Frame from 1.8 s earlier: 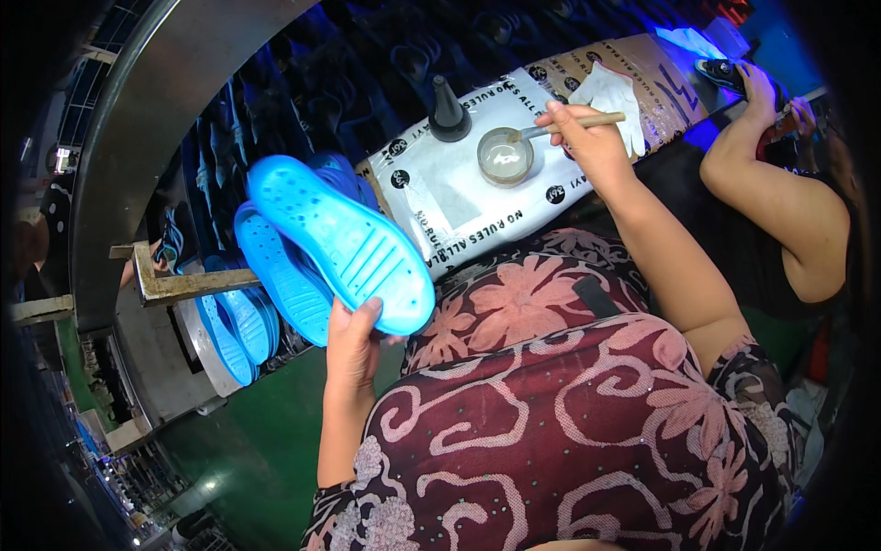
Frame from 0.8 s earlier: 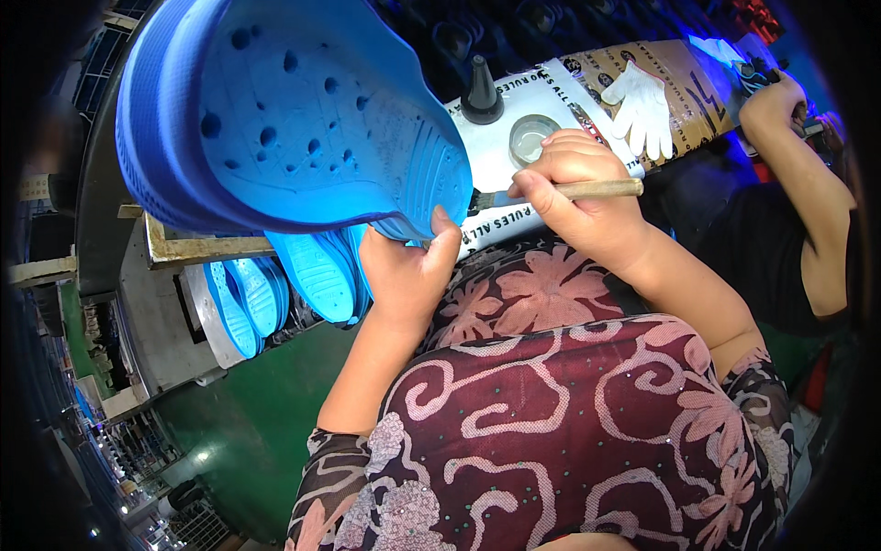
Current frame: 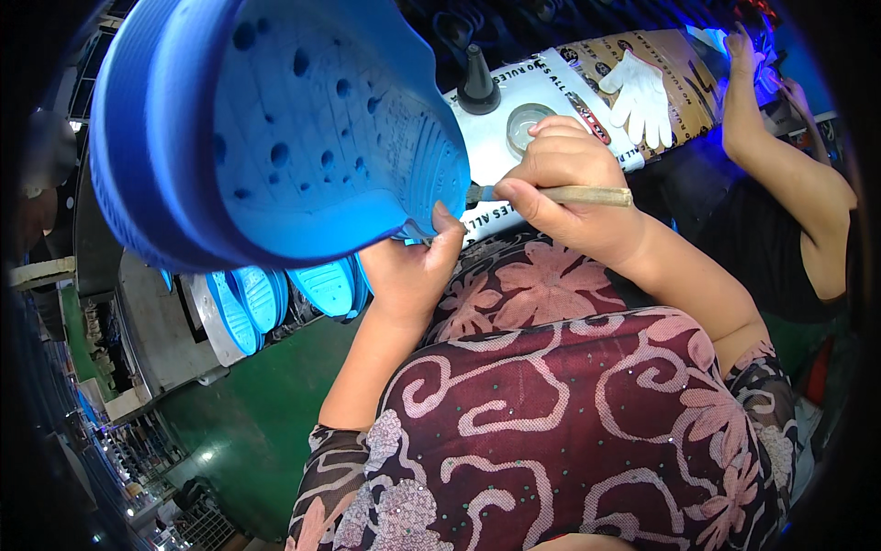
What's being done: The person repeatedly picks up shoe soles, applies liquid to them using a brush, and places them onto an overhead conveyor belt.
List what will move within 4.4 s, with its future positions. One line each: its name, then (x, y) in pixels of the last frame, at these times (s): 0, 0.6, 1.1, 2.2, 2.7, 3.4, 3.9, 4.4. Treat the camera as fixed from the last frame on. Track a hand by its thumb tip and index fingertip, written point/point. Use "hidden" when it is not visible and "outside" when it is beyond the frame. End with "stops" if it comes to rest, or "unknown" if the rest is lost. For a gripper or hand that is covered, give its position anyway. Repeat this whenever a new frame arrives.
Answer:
wooden-handled brush: (551, 194) (561, 198) (566, 191) (686, 170) (659, 170) (624, 162) (608, 146) (564, 209)
pair of blue shoe soles: (296, 131) (262, 194) (278, 170) hidden hidden hidden hidden hidden
pair of blue shoe soles: (325, 287) (325, 287) (325, 287) (325, 287) (325, 287) (325, 287) (310, 216) (338, 123)
left hand: (441, 209)/(429, 186) (442, 207)/(430, 187) (432, 205)/(411, 181) unknown
right hand: (506, 192)/(519, 193) (508, 195)/(529, 204) (515, 181)/(532, 190) (678, 145)/(663, 162) (650, 149)/(633, 166) (613, 137)/(602, 160) (593, 111)/(576, 146) (514, 203)/(530, 212)

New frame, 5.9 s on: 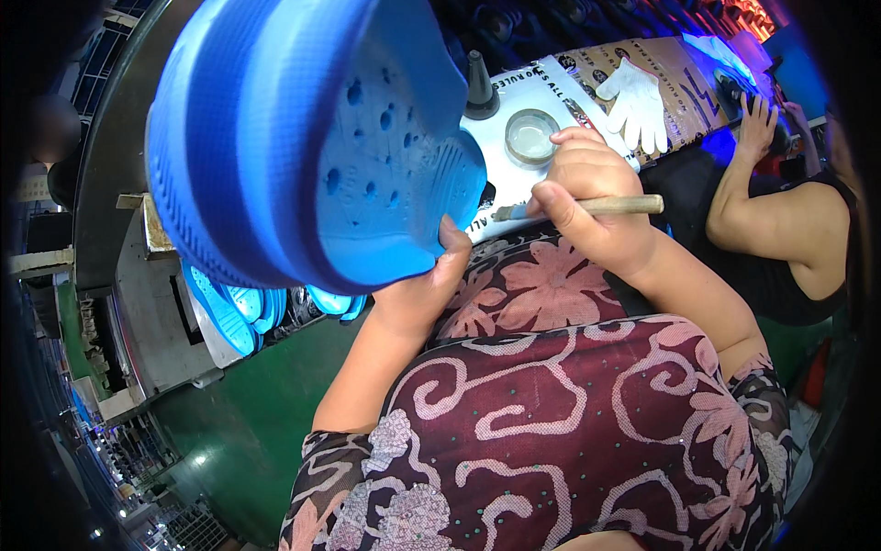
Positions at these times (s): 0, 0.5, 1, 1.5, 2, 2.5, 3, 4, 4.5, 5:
wooden-handled brush: (578, 208) (609, 182) (707, 195) (683, 186) (608, 177) (625, 174) (596, 187) (587, 197) (576, 204) (581, 203)
pair of blue shoe soles: (324, 152) (297, 112) (674, 20) hidden hidden hidden hidden hidden hidden hidden
pair of blue shoe soles: (384, 228) (384, 228) (384, 228) (384, 228) (384, 228) (385, 212) (350, 132) (350, 110) (327, 140) (311, 182)
left hand: (447, 218)/(443, 199) (431, 199)/(412, 168) (724, 47)/outside outside (359, 258)/(338, 246) (373, 257)/(383, 233) (437, 208)/(393, 171) (452, 210)/(411, 170) (462, 206)/(443, 181) (466, 210)/(447, 174)
right hand: (530, 203)/(548, 208) (566, 164)/(580, 181) (668, 160)/(659, 178) (673, 161)/(662, 179) (594, 153)/(585, 179) (610, 148)/(600, 175) (555, 174)/(564, 192) (541, 188)/(555, 194) (536, 191)/(555, 201) (542, 185)/(559, 195)

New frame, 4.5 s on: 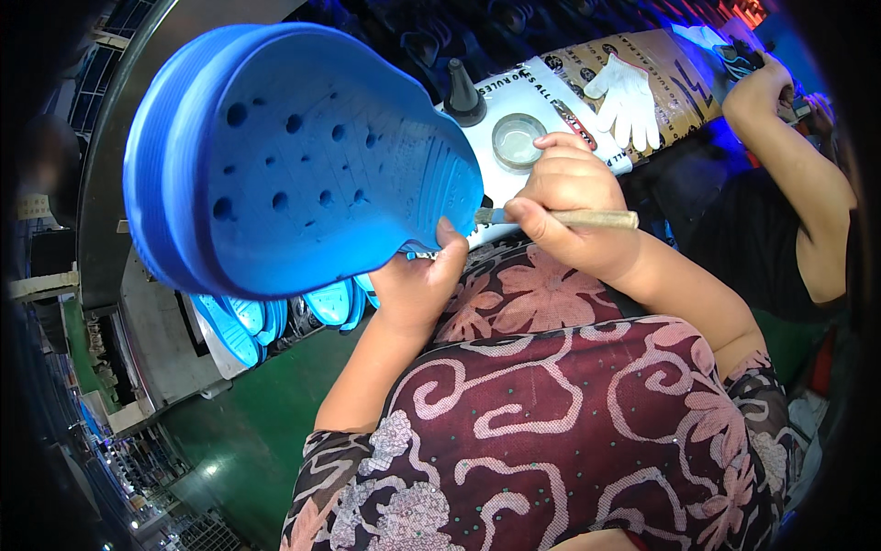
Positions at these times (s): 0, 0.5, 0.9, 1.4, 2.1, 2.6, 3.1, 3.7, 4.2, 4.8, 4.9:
wooden-handled brush: (556, 218) (561, 216) (626, 184) (681, 190) (609, 181) (616, 176) (608, 164) (567, 206) (562, 211) (572, 215) (564, 223)
pair of blue shoe soles: (310, 165) (298, 207) (267, 118) hidden hidden hidden hidden hidden hidden hidden hidden
pair of blue shoe soles: (330, 303) (330, 303) (330, 303) (330, 303) (330, 303) (330, 303) (323, 215) (345, 109) (343, 120) (326, 132) (321, 132)
left hand: (446, 222)/(425, 199) (450, 225)/(429, 192) (378, 203)/(322, 147) unknown
right hand: (514, 207)/(535, 215) (521, 200)/(540, 209) (596, 160)/(597, 180) (664, 164)/(658, 183) (595, 159)/(585, 184) (599, 149)/(593, 175) (590, 132)/(581, 164) (524, 191)/(539, 210) (524, 199)/(540, 210) (530, 201)/(543, 212) (520, 210)/(533, 216)

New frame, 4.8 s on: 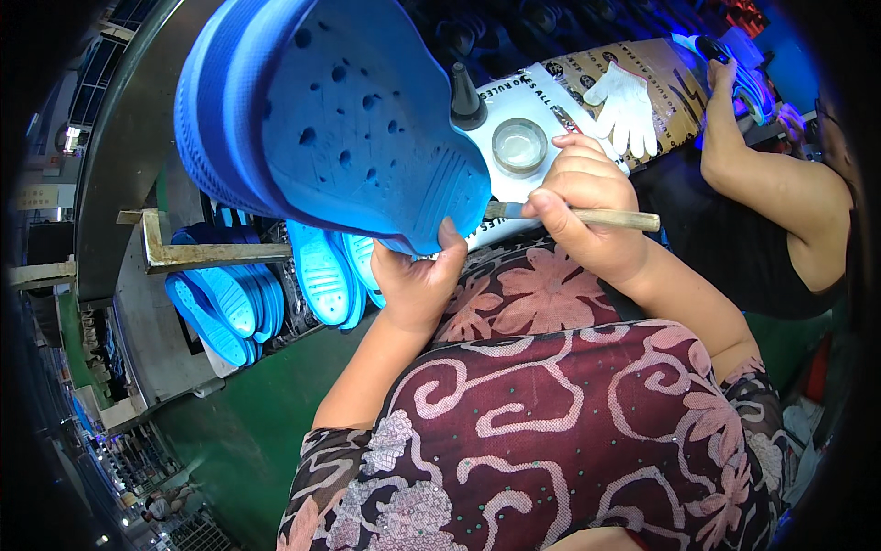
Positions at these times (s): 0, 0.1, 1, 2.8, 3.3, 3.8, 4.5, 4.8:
wooden-handled brush: (571, 215) (563, 222) (652, 178) (542, 143) (572, 131) (570, 130) (558, 179) (556, 190)
pair of blue shoe soles: (337, 124) (333, 124) (341, 54) hidden hidden hidden hidden hidden
pair of blue shoe soles: hidden hidden hidden (365, 208) (331, 188) (313, 200) (328, 104) (313, 108)
left hand: (451, 225)/(416, 201) (450, 222)/(412, 199) (414, 186)/(382, 110) (355, 257)/(365, 249) (379, 250)/(367, 225) (378, 252)/(354, 232) (440, 205)/(406, 176) (438, 209)/(403, 179)
right hand: (531, 200)/(543, 212) (521, 209)/(533, 216) (614, 161)/(613, 189) (524, 135)/(533, 145) (548, 116)/(550, 132) (549, 115)/(548, 133) (519, 163)/(523, 180) (511, 174)/(527, 186)

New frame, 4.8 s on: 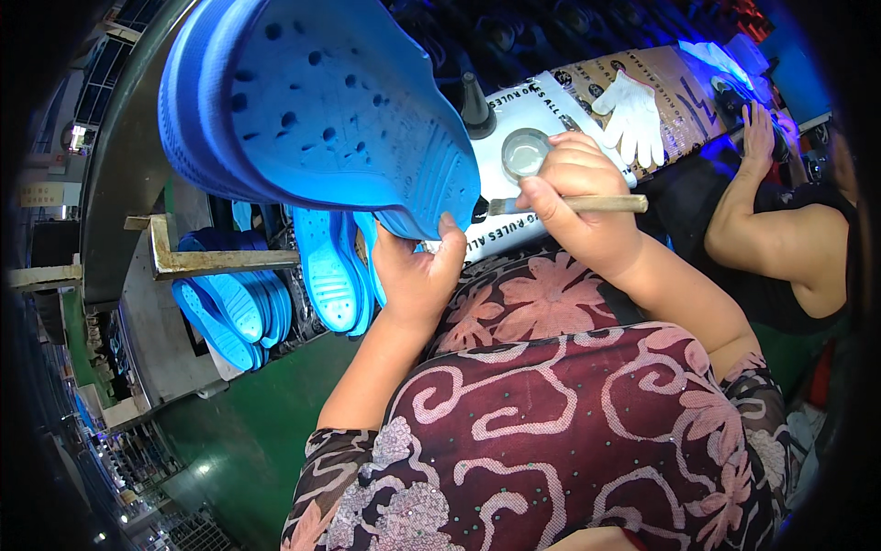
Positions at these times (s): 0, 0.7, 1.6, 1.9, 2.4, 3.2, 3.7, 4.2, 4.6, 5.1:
wooden-handled brush: (567, 204) (566, 209) (571, 199) (554, 218) (619, 179) (676, 191) (614, 182) (627, 181) (590, 198) (590, 208)
pair of blue shoe soles: (324, 117) (321, 124) (297, 168) (298, 201) (271, 106) hidden hidden hidden hidden hidden
pair of blue shoe soles: (328, 271) (328, 271) (328, 271) (328, 271) (328, 271) (328, 271) (328, 271) (324, 207) (383, 127) (403, 104)
left hand: (449, 220)/(415, 190) (452, 220)/(428, 196) (453, 222)/(427, 194) (449, 230)/(436, 199) (428, 201)/(372, 150) outside (321, 295)/(295, 273) (355, 266)/(352, 242) (441, 232)/(414, 204) (457, 230)/(432, 199)
right hand: (523, 188)/(539, 199) (520, 198)/(537, 204) (518, 188)/(536, 202) (499, 205)/(522, 212) (578, 158)/(594, 175) (665, 166)/(656, 184) (597, 163)/(590, 184) (607, 155)/(598, 182) (550, 175)/(554, 200) (543, 194)/(561, 206)

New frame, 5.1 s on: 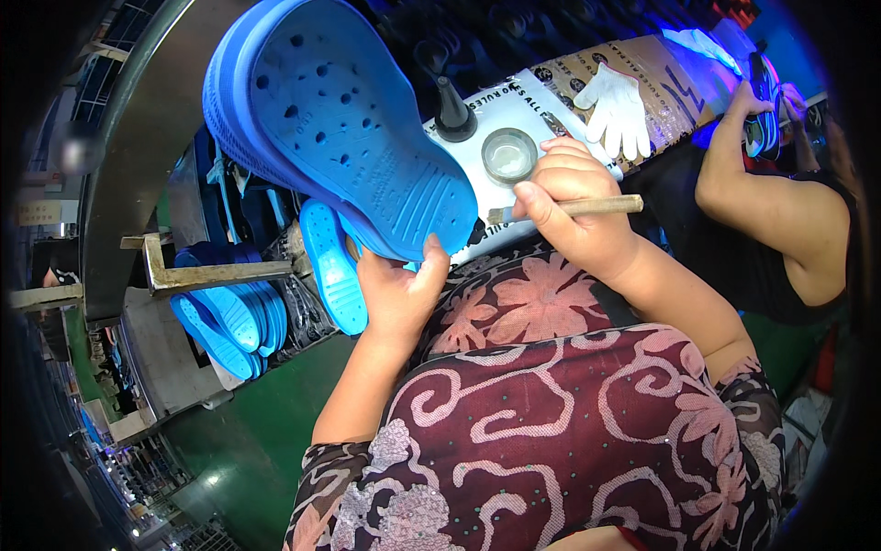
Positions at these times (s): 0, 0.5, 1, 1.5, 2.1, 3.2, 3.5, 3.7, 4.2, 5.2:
wooden-handled brush: (564, 209) (555, 219) (555, 223) (596, 200) (679, 192) (594, 191) (601, 183) (596, 175) (562, 226) (573, 227)
pair of blue shoe soles: (341, 138) (327, 146) (313, 164) (264, 143) hidden hidden hidden hidden hidden hidden
pair of blue shoe soles: (382, 239) (382, 239) (382, 239) (382, 239) (382, 239) (382, 239) (369, 229) (339, 199) (339, 158) (343, 157)
left hand: (435, 237)/(410, 207) (438, 237)/(428, 221) (440, 238)/(423, 213) (412, 224)/(390, 193) unknown
right hand: (515, 198)/(536, 209) (507, 212)/(525, 217) (509, 213)/(525, 220) (554, 177)/(570, 196) (660, 163)/(653, 180) (569, 173)/(567, 194) (579, 158)/(572, 185) (566, 149)/(561, 181) (517, 212)/(535, 219) (525, 221)/(545, 222)

